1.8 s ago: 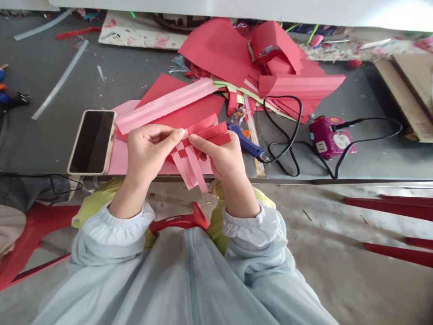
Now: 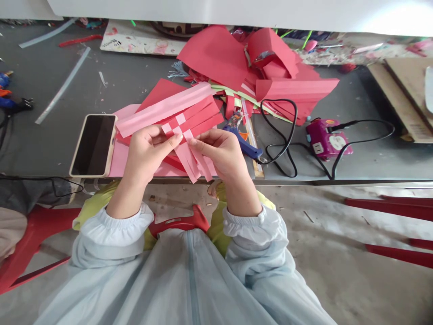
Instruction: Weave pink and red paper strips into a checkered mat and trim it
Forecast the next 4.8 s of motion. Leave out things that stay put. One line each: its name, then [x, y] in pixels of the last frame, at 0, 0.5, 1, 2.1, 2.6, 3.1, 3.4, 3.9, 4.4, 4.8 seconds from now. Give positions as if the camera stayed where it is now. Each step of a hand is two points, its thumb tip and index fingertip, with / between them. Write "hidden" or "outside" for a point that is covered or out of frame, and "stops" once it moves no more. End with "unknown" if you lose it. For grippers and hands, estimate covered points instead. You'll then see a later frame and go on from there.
woven pink and red paper strips: [186, 134] [188, 132] [185, 131] [186, 132] [185, 132] [173, 122] [177, 130] [195, 145] [193, 141] [183, 143]
left hand: [186, 135]/[179, 138] [186, 140]/[178, 138] [183, 141]/[171, 136] [183, 141]/[173, 139] [179, 142]/[173, 138] [167, 130]/[162, 127] [159, 138]/[174, 129] [171, 148]/[183, 143] [182, 145]/[173, 145] [174, 144]/[166, 138]
right hand: [190, 139]/[194, 146] [202, 126]/[201, 141] [221, 121]/[220, 107] [217, 123]/[217, 106] [216, 123]/[217, 104] [220, 122]/[218, 123] [226, 109]/[193, 137] [199, 131]/[205, 147] [197, 127]/[201, 144] [195, 138]/[195, 143]

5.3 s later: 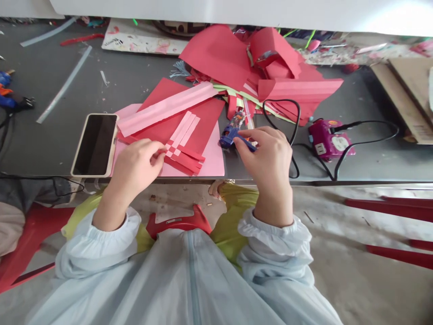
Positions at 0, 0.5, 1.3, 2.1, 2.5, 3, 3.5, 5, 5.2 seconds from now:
woven pink and red paper strips: [181, 147] [183, 148] [192, 145] stops
blue hot glue gun: [233, 133] [235, 135] [236, 134] [282, 114] [272, 118] [274, 122] [235, 154] [229, 157] [231, 157]
left hand: [161, 154]/[164, 152] [165, 158]/[169, 158] [185, 168]/[188, 166] [190, 172]/[191, 165] [188, 171]/[192, 164] [179, 164]/[186, 156] [174, 163]/[184, 154] [171, 165]/[184, 155] [170, 165]/[185, 155]
right hand: [237, 139]/[235, 137] [241, 152]/[247, 141] [235, 145]/[242, 137] [282, 115]/[261, 135] [272, 122]/[253, 138] [293, 116]/[247, 145] [245, 155]/[243, 184] [240, 161]/[233, 181] [241, 160]/[233, 181]

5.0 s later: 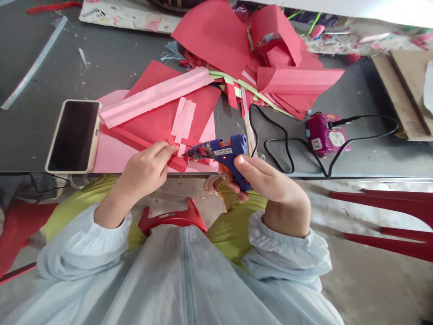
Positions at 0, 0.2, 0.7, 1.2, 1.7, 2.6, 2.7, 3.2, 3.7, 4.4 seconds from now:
blue hot glue gun: [223, 154] [226, 154] [232, 150] [266, 126] [258, 129] [256, 130] [257, 130] [261, 126] stops
left hand: [160, 160]/[175, 150] [160, 161]/[176, 150] [161, 161]/[177, 150] [160, 162]/[178, 151] [164, 164]/[181, 156] [162, 159]/[173, 147] [163, 158]/[171, 151] [172, 154]/[172, 157] [173, 154]/[172, 157] [179, 160]/[179, 159]
right hand: [234, 158]/[227, 178] [236, 157]/[227, 179] [249, 153]/[234, 177] [281, 128]/[254, 152] [271, 129]/[242, 150] [269, 131]/[240, 154] [270, 132]/[242, 155] [274, 128]/[242, 149] [280, 126]/[244, 147] [280, 128]/[246, 150]

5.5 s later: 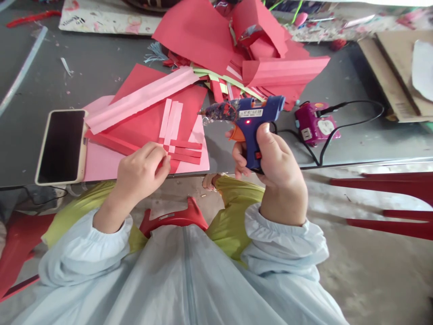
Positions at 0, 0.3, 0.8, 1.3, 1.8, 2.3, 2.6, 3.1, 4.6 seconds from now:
blue hot glue gun: [248, 117] [246, 112] [235, 105] [260, 87] [261, 83] [261, 86] [263, 86] [276, 84] [317, 85]
left hand: [166, 158]/[165, 161] [164, 154]/[164, 160] [165, 149]/[163, 160] [197, 168]/[205, 161] [226, 184]/[235, 136] [215, 179]/[237, 143] [211, 179]/[236, 144] [224, 177]/[229, 170] [166, 148]/[169, 148]
right hand: [261, 120]/[231, 141] [228, 137]/[227, 134] [211, 141]/[218, 127] [254, 119]/[225, 125] [259, 119]/[228, 129] [251, 129]/[223, 111] [244, 128]/[234, 107] [243, 126]/[244, 112] [266, 115]/[282, 106]

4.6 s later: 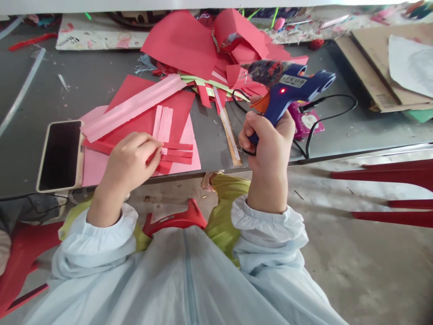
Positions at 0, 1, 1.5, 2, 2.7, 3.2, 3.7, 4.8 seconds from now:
blue hot glue gun: [284, 87] [271, 88] [270, 89] [268, 90] [266, 89] [268, 88] [266, 89] [247, 98]
left hand: [158, 152]/[162, 151] [164, 176]/[164, 184] [169, 185]/[164, 194] [177, 199]/[159, 209] [176, 167]/[176, 155] [177, 165]/[177, 153] [184, 173]/[190, 154] [161, 154]/[167, 146]
right hand: [245, 115]/[258, 106] [236, 116]/[250, 113] [233, 112]/[252, 101] [232, 113]/[245, 107] [231, 111]/[241, 110] [233, 110]/[240, 107] [231, 111]/[238, 106] [248, 110]/[228, 126]

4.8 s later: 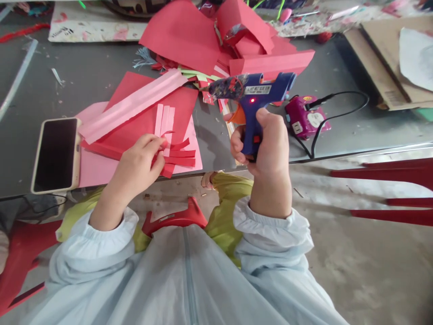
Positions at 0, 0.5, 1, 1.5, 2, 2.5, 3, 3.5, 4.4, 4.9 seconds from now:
blue hot glue gun: [253, 95] [246, 120] [221, 126] [212, 136] [201, 143] [201, 143] [201, 143] [200, 142] [213, 136] [246, 106]
right hand: [254, 108]/[232, 124] [250, 133]/[234, 149] [222, 135]/[222, 152] [216, 141]/[217, 159] [201, 147]/[216, 171] [202, 147]/[213, 168] [200, 147]/[212, 167] [201, 146]/[211, 165] [216, 139]/[214, 159] [253, 111]/[228, 132]

